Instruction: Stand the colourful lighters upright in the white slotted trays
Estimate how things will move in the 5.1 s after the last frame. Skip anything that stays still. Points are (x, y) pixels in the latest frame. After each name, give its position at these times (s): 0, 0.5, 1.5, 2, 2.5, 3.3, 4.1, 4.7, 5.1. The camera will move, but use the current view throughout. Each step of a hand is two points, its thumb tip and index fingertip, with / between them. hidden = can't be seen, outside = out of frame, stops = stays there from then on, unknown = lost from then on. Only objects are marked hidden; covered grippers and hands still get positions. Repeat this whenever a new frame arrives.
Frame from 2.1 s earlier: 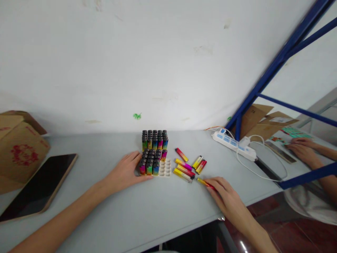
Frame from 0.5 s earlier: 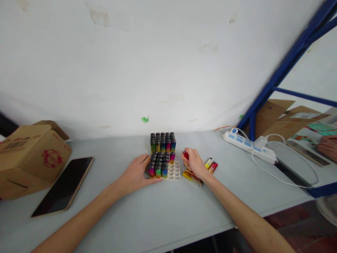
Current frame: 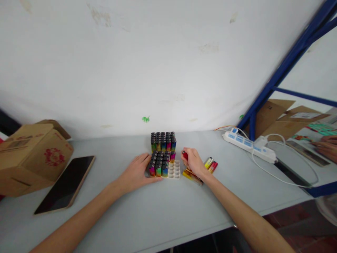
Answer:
red and gold lighter: (185, 156) (185, 150) (172, 159) stops
yellow and silver lighter: (208, 163) (208, 163) (208, 163) (208, 163) (205, 165) (191, 150) (186, 154) (186, 154) (181, 159)
right hand: (182, 147)/(186, 161) (184, 143)/(179, 152) (174, 156)/(179, 160) (200, 144)/(200, 145) (203, 156)/(206, 153) (186, 143)/(189, 149) (180, 152)/(189, 161) (179, 153)/(186, 161) (178, 155)/(182, 161)

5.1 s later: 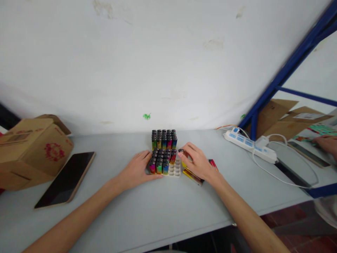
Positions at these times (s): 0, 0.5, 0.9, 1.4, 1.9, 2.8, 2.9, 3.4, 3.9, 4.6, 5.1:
yellow and silver lighter: (183, 157) (173, 162) (172, 162) (172, 162) (172, 162) (172, 162) (172, 162) (172, 162) hidden hidden hidden
red and yellow lighter: (213, 164) (213, 164) (216, 159) (217, 155) (191, 144) (185, 154) (184, 154) (181, 159) (177, 164) (173, 165) (173, 164)
right hand: (178, 153)/(182, 159) (171, 163)/(176, 165) (186, 148)/(190, 155) (209, 155)/(211, 159) (180, 135)/(189, 147) (177, 151)/(185, 158) (176, 150)/(181, 158) (174, 162)/(174, 161) (170, 170)/(173, 165) (170, 161)/(185, 166) (198, 166)/(198, 166)

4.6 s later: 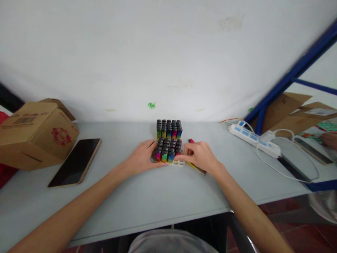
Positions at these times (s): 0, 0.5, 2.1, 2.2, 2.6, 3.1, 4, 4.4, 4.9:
magenta and yellow lighter: hidden (199, 157) (191, 142) (191, 142) (191, 143) (189, 138) (179, 156) (177, 156) (177, 156)
right hand: (175, 151)/(189, 156) (201, 156)/(201, 157) (183, 140)/(191, 148) (183, 139)/(191, 148) (182, 139)/(191, 148) (183, 137)/(182, 140) (174, 162)/(174, 160) (192, 142)/(195, 143) (196, 141)/(193, 141)

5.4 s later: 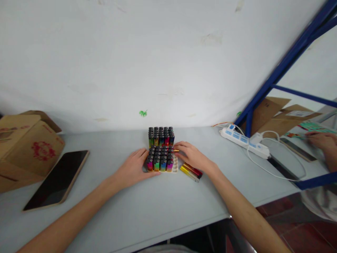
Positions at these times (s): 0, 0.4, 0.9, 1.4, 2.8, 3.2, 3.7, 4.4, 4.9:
red and orange lighter: (176, 150) (184, 152) (187, 143) (187, 147) (179, 148) (177, 152) stops
yellow and silver lighter: (189, 174) (189, 174) (189, 174) (189, 174) (189, 174) (189, 174) (189, 173) (191, 143) (189, 143)
right hand: (175, 153)/(172, 152) (183, 153)/(184, 151) (184, 145)/(183, 143) (178, 145)/(187, 153) (175, 146)/(182, 153) (174, 153)/(180, 157) (185, 177)/(184, 165) (188, 140)/(189, 140) (182, 140)/(182, 140)

